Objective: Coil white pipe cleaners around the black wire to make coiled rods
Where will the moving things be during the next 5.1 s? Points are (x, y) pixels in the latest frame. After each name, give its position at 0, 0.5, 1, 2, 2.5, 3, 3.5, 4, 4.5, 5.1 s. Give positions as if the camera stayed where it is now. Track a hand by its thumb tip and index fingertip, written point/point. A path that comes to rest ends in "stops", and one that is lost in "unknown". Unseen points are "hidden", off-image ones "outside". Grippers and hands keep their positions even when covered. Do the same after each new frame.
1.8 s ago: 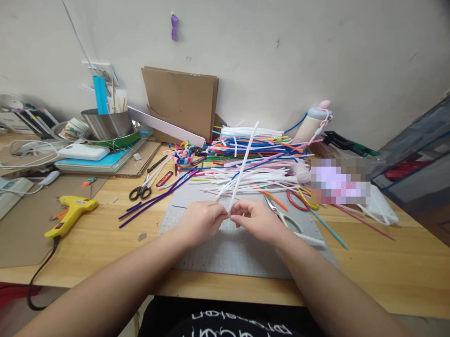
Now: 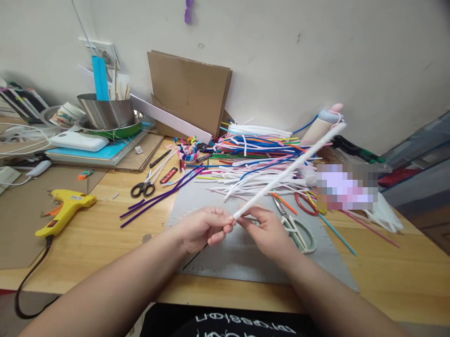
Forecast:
black wire with white coil: (250, 204) (260, 222) (259, 207) (254, 207) (258, 214) (258, 214) (255, 212) (252, 216) (251, 214) (250, 211)
white pipe cleaner: (262, 227) (227, 187) (197, 174) (257, 223) (237, 199) (235, 199) (159, 222) (229, 281) (230, 280) (226, 279)
left hand: (233, 221)/(234, 226) (243, 233)/(240, 239) (240, 220)/(233, 229) (237, 224)/(236, 231) (241, 226)/(236, 235) (242, 223)/(234, 234) (243, 225)/(238, 233) (240, 223)/(235, 233) (240, 223)/(235, 227) (235, 217)/(234, 224)
right hand: (238, 217)/(235, 222) (243, 224)/(238, 223) (246, 211)/(235, 221) (241, 217)/(239, 218) (243, 231)/(237, 227) (241, 226)/(238, 223) (242, 221)/(238, 223) (232, 228)/(237, 223) (233, 225)/(236, 220) (235, 227)/(236, 215)

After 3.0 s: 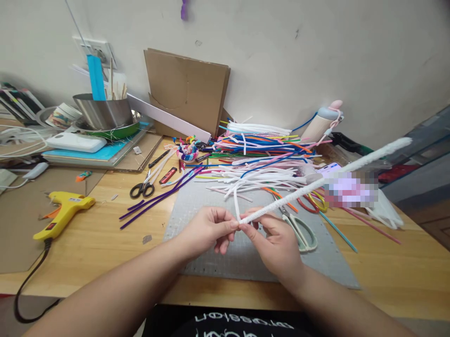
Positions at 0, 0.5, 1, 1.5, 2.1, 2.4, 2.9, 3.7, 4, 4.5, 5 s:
black wire with white coil: (259, 213) (256, 211) (253, 215) (252, 213) (251, 210) (250, 213) (248, 207) (247, 205) (248, 206) (246, 203) (243, 220)
white pipe cleaner: (236, 198) (159, 224) (231, 282) (232, 280) (228, 280) (223, 281) (235, 281) (238, 281) (238, 282) (244, 279) (214, 278)
left hand: (243, 222)/(235, 234) (244, 224)/(239, 233) (241, 222)/(236, 233) (241, 222)/(235, 226) (236, 217)/(235, 223) (236, 219)/(234, 226) (239, 218)/(235, 222) (239, 216)/(234, 225) (239, 217)/(234, 227) (238, 216)/(232, 223) (231, 218)/(230, 224)
right hand: (242, 225)/(239, 222) (243, 221)/(239, 223) (233, 227)/(238, 223) (234, 225)/(237, 220) (236, 227)/(236, 215) (235, 223)/(237, 220) (236, 222)/(235, 220) (238, 221)/(236, 218) (238, 222)/(234, 216) (251, 216)/(248, 223) (244, 222)/(231, 217)

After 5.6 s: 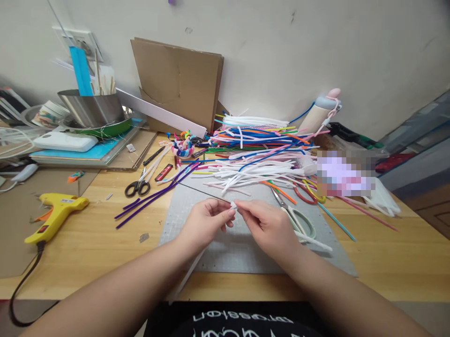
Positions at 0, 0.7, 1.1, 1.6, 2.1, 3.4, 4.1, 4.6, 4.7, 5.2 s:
black wire with white coil: (237, 208) (239, 211) (240, 216) (238, 211) (242, 217) (240, 214) (241, 211) (240, 216) stops
white pipe cleaner: (196, 261) (201, 257) (198, 254) (196, 254) (198, 253) (235, 214) (236, 210) (236, 214) stops
right hand: (244, 212)/(232, 205) (243, 215)/(241, 221) (238, 215)/(242, 228) (243, 219)/(239, 221) (241, 214)/(244, 226) (240, 215)/(241, 224) (246, 215)/(245, 220) (242, 221)/(242, 222) (244, 218)/(242, 222) (247, 218)/(247, 228)

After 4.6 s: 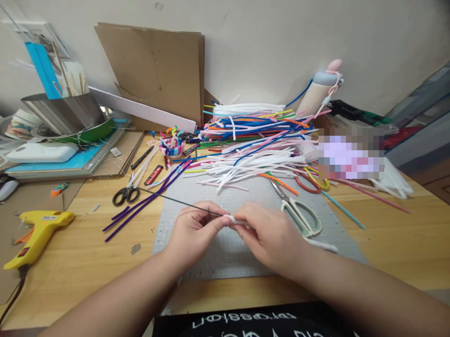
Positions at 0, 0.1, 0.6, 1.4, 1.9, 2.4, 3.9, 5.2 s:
right hand: (236, 226)/(236, 226) (238, 223)/(237, 227) (240, 223)/(243, 233) (238, 225)/(236, 229) (243, 222)/(238, 226) (238, 226)/(235, 223) (241, 224)/(240, 231) (243, 222)/(240, 227)

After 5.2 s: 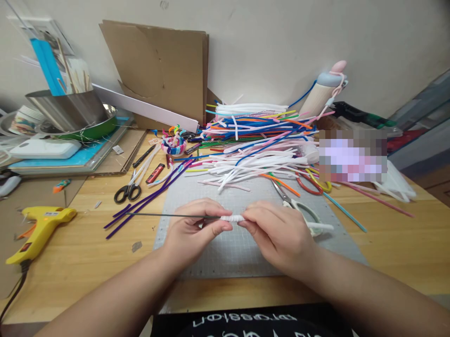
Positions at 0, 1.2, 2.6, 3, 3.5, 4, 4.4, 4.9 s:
left hand: (232, 225)/(234, 218) (222, 210)/(221, 209) (231, 217)/(230, 216) (230, 217)/(230, 211) (230, 219)/(233, 218) stops
right hand: (246, 222)/(242, 227) (242, 223)/(241, 229) (237, 225)/(234, 226) (244, 217)/(240, 219) (242, 224)/(240, 220) stops

